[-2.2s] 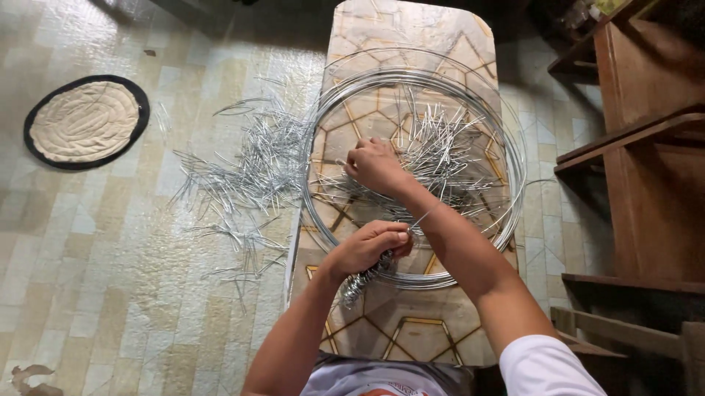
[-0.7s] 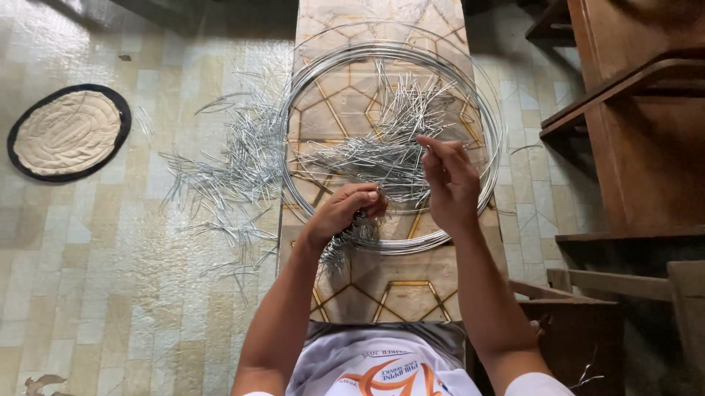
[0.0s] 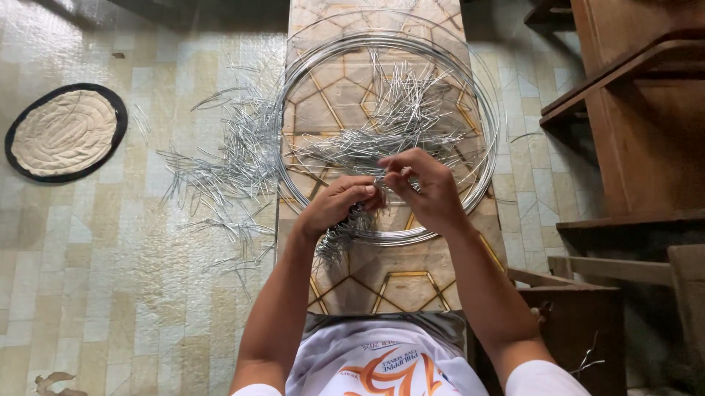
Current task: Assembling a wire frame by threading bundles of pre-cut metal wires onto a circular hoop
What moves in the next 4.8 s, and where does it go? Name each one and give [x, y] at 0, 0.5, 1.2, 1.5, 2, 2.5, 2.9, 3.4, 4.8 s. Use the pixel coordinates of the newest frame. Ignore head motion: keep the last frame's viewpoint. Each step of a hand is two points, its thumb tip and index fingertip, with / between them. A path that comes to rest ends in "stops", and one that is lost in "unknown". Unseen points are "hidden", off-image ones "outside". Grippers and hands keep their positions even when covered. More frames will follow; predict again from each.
left hand: [376, 188]/[369, 209] [350, 173]/[352, 184] [376, 187]/[385, 198] [376, 187]/[384, 200] stops
right hand: [385, 177]/[383, 163] [387, 166]/[386, 165] [417, 172]/[414, 168] [430, 181]/[420, 177] [424, 178]/[420, 174] [452, 148]/[439, 134] [451, 148]/[426, 142] [430, 160]/[410, 139] [418, 196]/[417, 193]

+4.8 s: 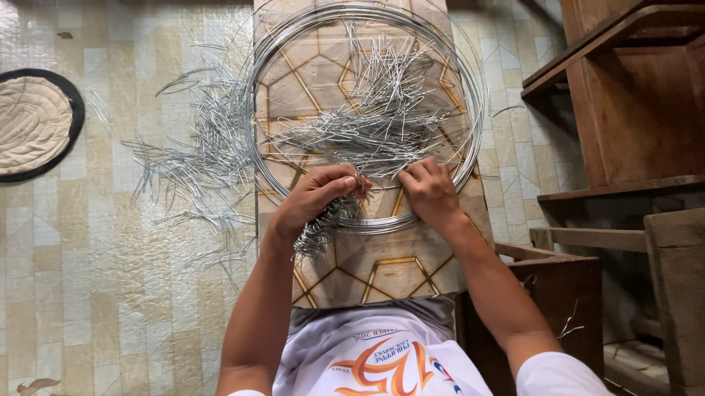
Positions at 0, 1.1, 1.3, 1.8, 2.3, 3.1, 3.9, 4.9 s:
left hand: [357, 181]/[365, 195] [356, 182]/[364, 195] [356, 181]/[363, 196] [355, 181]/[359, 198] [357, 181]/[360, 198] [356, 182]/[361, 197] [355, 182]/[361, 198] [332, 182]/[362, 164]
right hand: [404, 180]/[402, 177] [413, 131]/[407, 130] [393, 129]/[379, 121] [418, 162]/[415, 153] [417, 179]/[419, 180] [453, 146]/[455, 141] [395, 137]/[379, 132] [385, 160]/[381, 159]

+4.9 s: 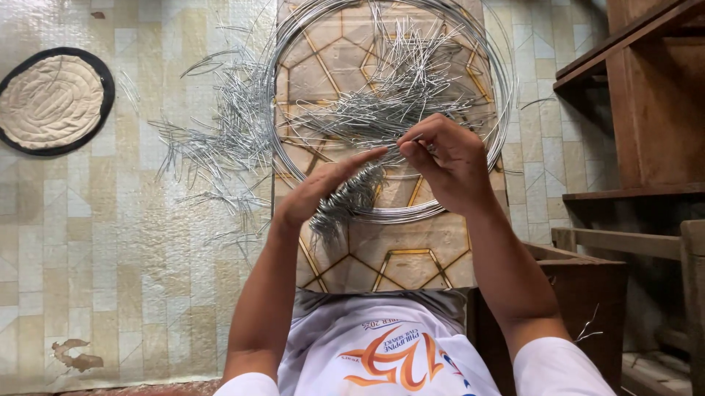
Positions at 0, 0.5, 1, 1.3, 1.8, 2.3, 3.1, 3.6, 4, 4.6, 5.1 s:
bundle of looped metal wires strung on a wire: [347, 201] [342, 198] [346, 214] [350, 227] [357, 244] [338, 259] [336, 253] [338, 256] [344, 263] [343, 251] [356, 250]
left hand: [349, 164]/[380, 148] [273, 217]/[327, 160] [309, 247]/[329, 189] [304, 295]/[341, 224] [325, 323]/[354, 258] [298, 223]/[344, 198] [377, 209]/[390, 238] [379, 212]/[371, 240] [378, 209]/[370, 238] [301, 251]/[349, 205] [318, 285]/[351, 240]
right hand: [404, 143]/[400, 142] [405, 150]/[400, 148] [408, 152]/[405, 152] [412, 169]/[412, 165] [406, 194]/[402, 192] [393, 198]/[389, 199] [392, 197]/[387, 197] [393, 198]/[384, 196] [405, 166]/[402, 166] [377, 230]/[365, 218] [404, 238]/[390, 238]

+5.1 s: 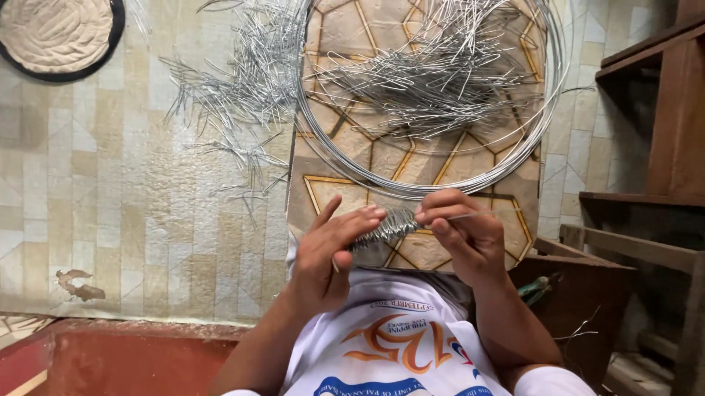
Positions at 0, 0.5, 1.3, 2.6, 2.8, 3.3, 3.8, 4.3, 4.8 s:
bundle of looped metal wires strung on a wire: [383, 229] [387, 224] [375, 213] [394, 226] [390, 234] [370, 213] [356, 218] [353, 211] [348, 209]
left hand: [344, 263]/[380, 218] [340, 211]/[351, 195] [299, 201]/[309, 192] [347, 204]/[369, 205] [372, 210]/[391, 205] [417, 247]/[411, 220] [422, 252]/[410, 233] [423, 256]/[409, 225] [416, 244]/[410, 233]
right hand: [435, 223]/[418, 220] [449, 216]/[437, 212] [449, 217]/[438, 211] [447, 213]/[427, 216] [421, 219]/[401, 214] [411, 232]/[418, 209] [406, 261]/[407, 217] [408, 250]/[391, 178] [413, 245]/[481, 135]

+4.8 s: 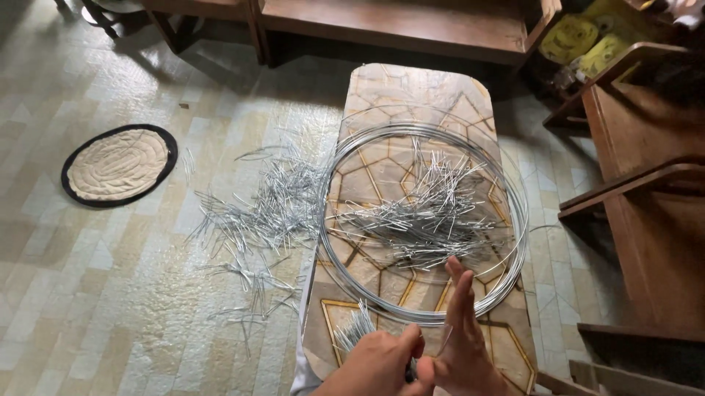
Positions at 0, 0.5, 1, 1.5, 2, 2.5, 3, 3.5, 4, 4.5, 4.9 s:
bundle of looped metal wires strung on a wire: [361, 333] [386, 335] [396, 345] [400, 326] [399, 345] [391, 345] [427, 347] [467, 333] [473, 342] [477, 344] [469, 347]
left hand: [423, 368]/[416, 358] [440, 364]/[412, 351] [445, 361]/[446, 345] [432, 350]/[422, 338] [429, 361]/[425, 348] outside/[374, 343] [443, 386]/[442, 371] [448, 370]/[444, 344] [422, 360]/[418, 333] [443, 364]/[436, 337] [448, 375]/[431, 346]
right hand: [422, 365]/[463, 275] [437, 354]/[426, 327] [438, 363]/[442, 323] [431, 341]/[445, 342] [421, 343]/[428, 341] [429, 341]/[444, 342] [454, 381]/[469, 386] [474, 371]/[483, 378] [492, 389]/[494, 391] [462, 388]/[472, 387] outside/[469, 393]

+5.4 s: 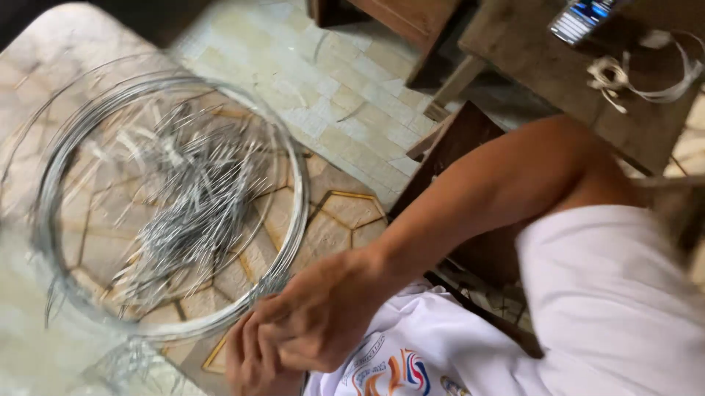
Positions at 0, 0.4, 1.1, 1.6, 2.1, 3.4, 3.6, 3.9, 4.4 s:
bundle of looped metal wires strung on a wire: [268, 295] [272, 297] [261, 308] [247, 320] [245, 319] [295, 299] [314, 302] [210, 248] outside
left hand: [289, 322]/[281, 308] [301, 326]/[293, 307] [278, 324]/[283, 323] [276, 329]/[280, 335] [277, 326]/[279, 334] [330, 304]/[261, 271] [332, 313]/[285, 261] [231, 306]/[208, 286] [264, 290]/[251, 285]
right hand: [279, 331]/[300, 332] [296, 342]/[322, 321] [302, 311]/[306, 307] [291, 328]/[279, 343] [297, 356]/[304, 324] [272, 306]/[293, 304] [285, 287]/[305, 287] [199, 149]/[210, 167] outside

